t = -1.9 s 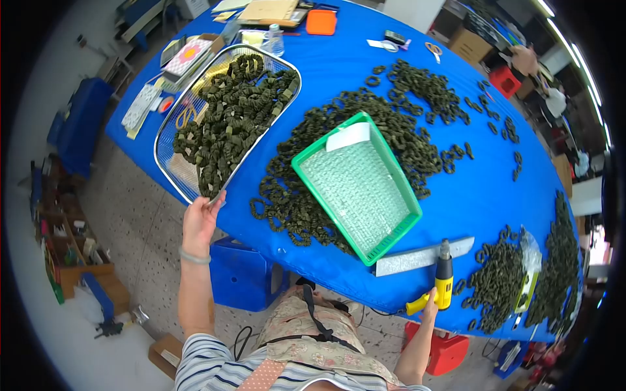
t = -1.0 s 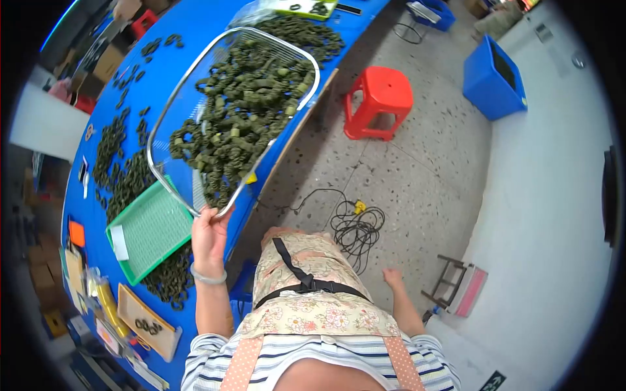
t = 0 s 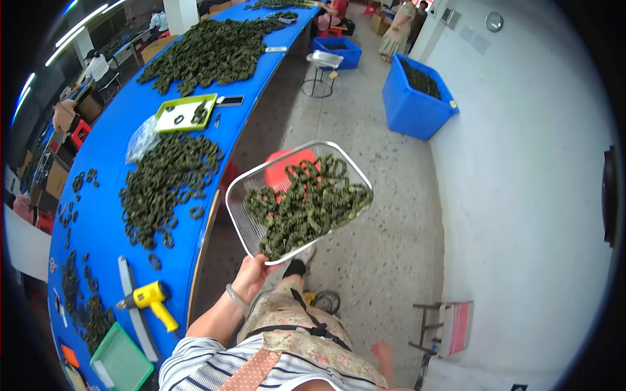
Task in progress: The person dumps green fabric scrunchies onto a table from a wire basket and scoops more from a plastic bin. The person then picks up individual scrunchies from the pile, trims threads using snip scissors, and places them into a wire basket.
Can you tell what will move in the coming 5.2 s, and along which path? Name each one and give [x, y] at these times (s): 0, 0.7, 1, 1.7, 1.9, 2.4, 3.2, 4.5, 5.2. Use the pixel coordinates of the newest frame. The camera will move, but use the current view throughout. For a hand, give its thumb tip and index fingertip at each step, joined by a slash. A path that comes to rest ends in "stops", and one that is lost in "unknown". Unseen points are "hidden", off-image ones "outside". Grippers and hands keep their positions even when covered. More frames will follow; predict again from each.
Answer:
wire mesh basket: [298, 200] [362, 106] [382, 88] [336, 42] [324, 32] [300, 23] [269, 19] [284, 5] [287, 4]
bunch of thin green scrunchies: [306, 205] [363, 123] [380, 102] [336, 54] [324, 43] [301, 32] [270, 28] [284, 10] [292, 13]
left hand: [266, 259]/[274, 255] [345, 126]/[350, 128] [372, 100]/[376, 101] [336, 49]/[338, 48] [326, 38]/[328, 37] [307, 27]/[307, 27] [278, 21]/[276, 21] [286, 7]/[281, 6] [285, 5]/[281, 3]
right hand: [376, 341]/[373, 344] [393, 240]/[393, 246] [413, 208]/[412, 212] [386, 106]/[387, 110] [382, 98]/[384, 102] [354, 62]/[355, 64] [302, 14]/[302, 16] [317, 11]/[317, 12] [307, 8]/[308, 9]

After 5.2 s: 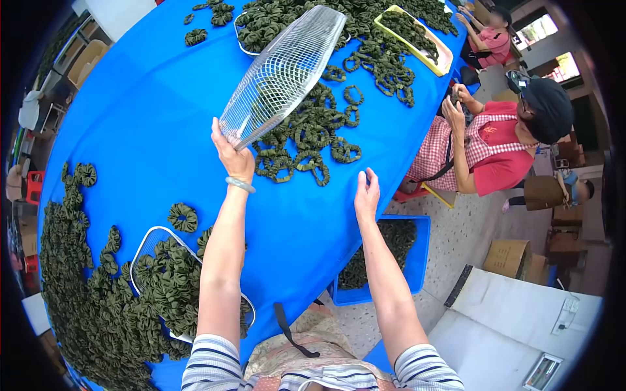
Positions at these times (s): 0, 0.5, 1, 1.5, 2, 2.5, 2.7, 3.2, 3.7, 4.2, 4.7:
wire mesh basket: [284, 76] [176, 91] [181, 100] stops
wire mesh basket with white label: [186, 285] [186, 285] [186, 285] [186, 285] [185, 290] [190, 288] [188, 288] [186, 292] [172, 133] [186, 33] [120, 223]
bunch of puffy green scrunchies: [178, 285] [178, 285] [178, 285] [178, 285] [184, 296] [191, 292] [187, 293] [182, 295] [155, 116] outside outside
handful of green scrunchies: hidden [233, 241] [233, 241] [238, 231] [197, 225] [155, 283] hidden hidden hidden hidden hidden
left hand: [238, 134]/[213, 119] [188, 147]/[178, 139] [157, 165]/[167, 169] [161, 332]/[159, 329] [178, 337]/[183, 325] [197, 332]/[199, 324] [207, 330]/[205, 320] [209, 337]/[204, 324] [126, 249]/[138, 220] [181, 144]/[159, 139] [212, 243]/[204, 237]
right hand: [363, 173]/[369, 170] [347, 186]/[351, 179] [215, 261]/[185, 234] [206, 248]/[194, 225] [170, 257]/[172, 236] [218, 304]/[215, 297] [248, 340]/[238, 335] [246, 334]/[242, 331] [219, 200]/[221, 197] [181, 39]/[193, 36] [168, 285]/[170, 274]

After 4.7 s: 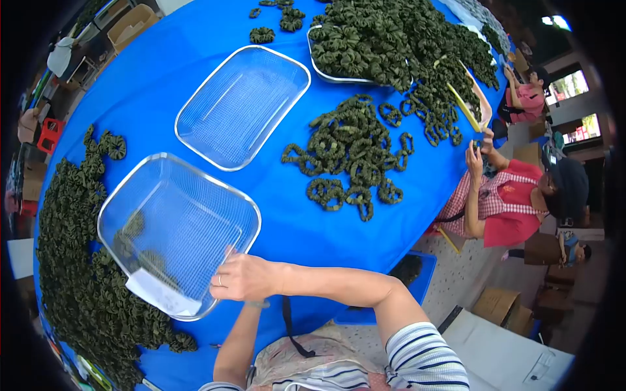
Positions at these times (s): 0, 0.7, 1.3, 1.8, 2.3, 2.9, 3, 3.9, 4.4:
wire mesh basket with white label: [179, 233] [305, 302] [378, 335] [319, 252] [354, 220] [405, 320] [406, 318] [402, 286] [403, 285]
left hand: [254, 256]/[243, 247] [269, 312]/[288, 299] [348, 363]/[349, 347] [296, 286]/[275, 268] [343, 258]/[317, 231] [399, 322]/[396, 304] [394, 304]/[385, 292] [360, 249]/[349, 249] [364, 249]/[357, 249]
right hand: [224, 300]/[229, 290] [337, 378]/[336, 375] outside/[389, 390] [357, 331]/[357, 328] [397, 306]/[404, 293] [425, 343]/[421, 333] [417, 340]/[416, 333] [389, 303]/[404, 299] [388, 302]/[403, 298]

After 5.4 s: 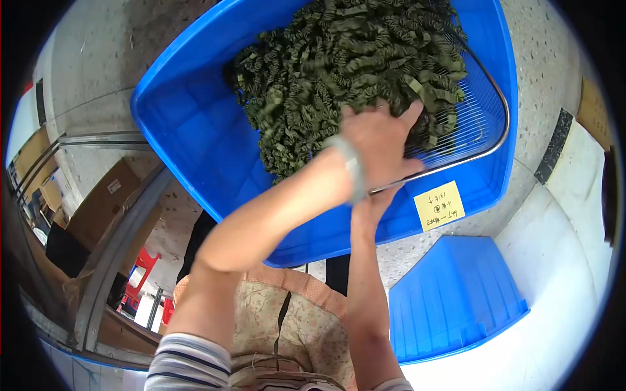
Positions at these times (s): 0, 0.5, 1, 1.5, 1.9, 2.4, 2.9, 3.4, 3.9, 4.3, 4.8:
wire mesh basket with white label: [430, 112] [417, 129] [424, 128] [409, 146] [408, 272] hidden hidden hidden [95, 372] [99, 346] [99, 338]
heap of thin green scrunchies: [381, 73] [361, 83] [365, 80] [386, 92] [386, 279] hidden hidden hidden hidden hidden hidden
left hand: [411, 151]/[407, 101] [247, 45]/[262, 51] [273, 28]/[297, 27] [391, 145]/[377, 82] outside/[410, 372] unknown
right hand: [356, 171]/[408, 163] [364, 182]/[414, 167] [378, 188]/[425, 163] [373, 222]/[411, 185] [373, 381]/[415, 327] unknown

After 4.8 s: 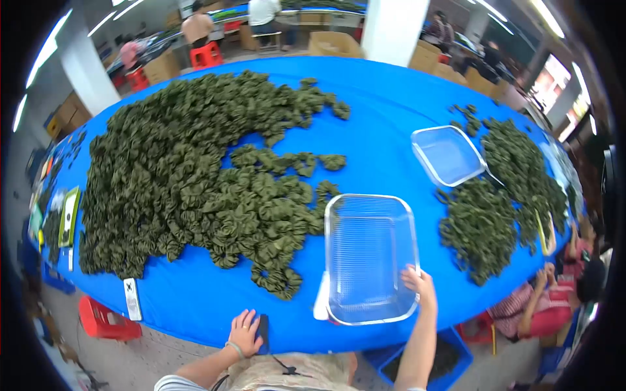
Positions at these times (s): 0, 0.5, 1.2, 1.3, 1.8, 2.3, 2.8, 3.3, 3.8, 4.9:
green fabric scrunchie: [281, 282] [281, 282] [235, 293] [226, 294] [237, 320] [252, 341] [264, 343] [355, 287] [358, 277] [358, 277]
green fabric scrunchie: hidden hidden hidden hidden hidden hidden hidden [252, 301] [207, 315] [222, 355]
left hand: [260, 335]/[258, 318] [255, 335]/[255, 322] [199, 318]/[206, 305] [195, 326]/[201, 310] [222, 346]/[224, 336] [217, 352]/[229, 357] [244, 348]/[253, 335] [278, 297]/[275, 288] [200, 296]/[208, 287] [230, 330]/[239, 324]
right hand: [411, 270]/[410, 267] [319, 288]/[319, 285] [229, 312]/[226, 309] [221, 315]/[218, 312] [240, 347]/[236, 336] [269, 357]/[256, 351] [252, 360]/[251, 349] [342, 310]/[351, 304] [240, 381]/[239, 373] [252, 338]/[248, 323]

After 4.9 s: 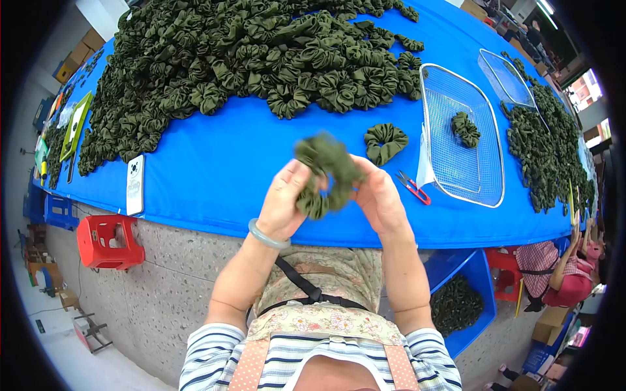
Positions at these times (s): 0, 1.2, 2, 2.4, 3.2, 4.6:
green fabric scrunchie: [326, 176] [453, 112] stops
green fabric scrunchie: [385, 143] [376, 158] [349, 189] [377, 166] [489, 155] hidden
green fabric scrunchie: hidden [290, 95] [290, 95] [290, 95] [323, 125] [484, 131]
left hand: [310, 169]/[323, 163] [356, 145]/[367, 139] [316, 166]/[337, 172] [352, 145]/[361, 132] [311, 116]/[323, 104] [331, 93]/[324, 77]
right hand: [352, 180]/[338, 162] [408, 170]/[413, 144] [404, 167]/[385, 155] [406, 153]/[404, 153] [358, 130]/[352, 114] [476, 121]/[488, 114]

